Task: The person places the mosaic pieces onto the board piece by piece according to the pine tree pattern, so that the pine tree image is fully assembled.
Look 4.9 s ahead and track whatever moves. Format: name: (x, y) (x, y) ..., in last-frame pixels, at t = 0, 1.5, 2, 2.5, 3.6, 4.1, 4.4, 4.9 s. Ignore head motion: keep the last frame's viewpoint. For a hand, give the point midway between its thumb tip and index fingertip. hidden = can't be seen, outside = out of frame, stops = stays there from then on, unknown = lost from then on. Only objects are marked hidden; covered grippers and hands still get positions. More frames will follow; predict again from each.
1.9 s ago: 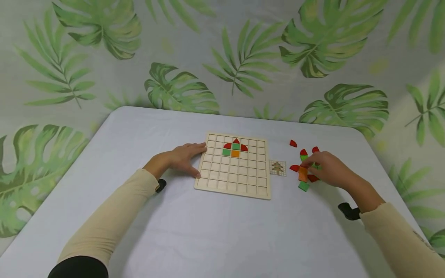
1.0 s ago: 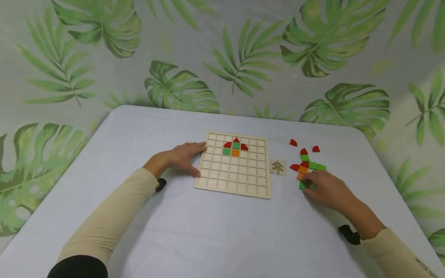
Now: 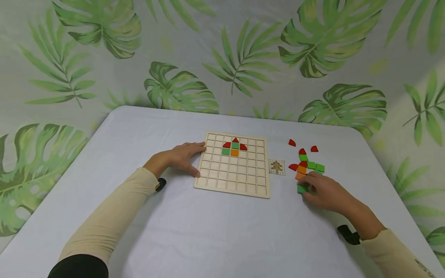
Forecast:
green square tile: (302, 188) (296, 181) (286, 170) (273, 162) (248, 157) (244, 155) stops
right hand: (303, 191) (298, 183) (288, 170) (275, 163) (250, 156) (247, 156) stops

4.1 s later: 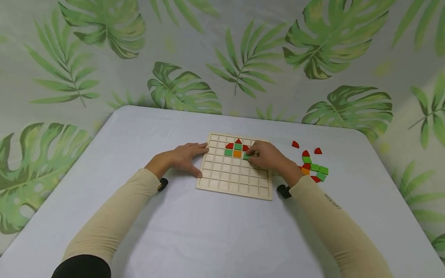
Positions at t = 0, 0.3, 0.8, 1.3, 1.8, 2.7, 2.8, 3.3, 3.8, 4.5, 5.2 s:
red quarter-circle tile: (296, 144) (296, 144) (296, 144) (296, 144) (295, 144) (294, 144) (294, 143) (294, 143) (294, 145) (295, 143) (282, 140)
right hand: (250, 157) (250, 157) (249, 155) (249, 156) (273, 146) (297, 143) (295, 144) (296, 145) (298, 146) (298, 145) (285, 140)

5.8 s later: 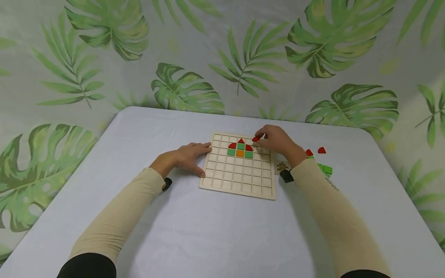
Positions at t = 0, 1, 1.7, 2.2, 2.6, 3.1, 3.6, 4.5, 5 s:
red quarter-circle tile: (256, 139) (224, 151) stops
right hand: (258, 140) (228, 151) (226, 152) (228, 148) (237, 146) (253, 143) (282, 142) (330, 145) (326, 152)

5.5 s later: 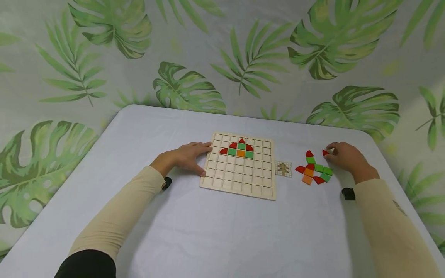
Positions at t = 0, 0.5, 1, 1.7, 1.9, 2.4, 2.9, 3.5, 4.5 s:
red quarter-circle tile: (325, 153) (325, 154) (326, 155) (323, 150) (321, 149) (308, 148) (289, 149) (267, 154) (258, 156)
right hand: (328, 154) (327, 155) (327, 156) (324, 150) (322, 150) (308, 149) (289, 150) (267, 155) (259, 155)

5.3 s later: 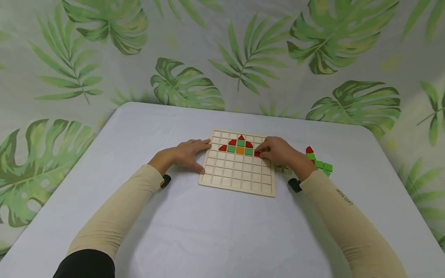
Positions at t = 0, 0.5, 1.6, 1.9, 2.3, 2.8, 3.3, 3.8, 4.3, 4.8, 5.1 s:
green square tile: (326, 173) (326, 173) (326, 173) (326, 173) (326, 173) (326, 173) (326, 172) (323, 173) (323, 171) (322, 166) (316, 164)
right hand: (259, 153) (260, 152) (285, 150) (301, 156) (320, 162) (329, 167) (327, 172) (325, 175) (326, 172) (323, 168) (318, 165)

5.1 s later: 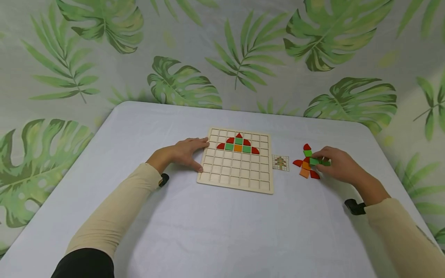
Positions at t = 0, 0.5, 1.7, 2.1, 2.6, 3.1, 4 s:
green square tile: (314, 161) (297, 156) (239, 157) stops
right hand: (315, 162) (299, 157) (243, 157) stops

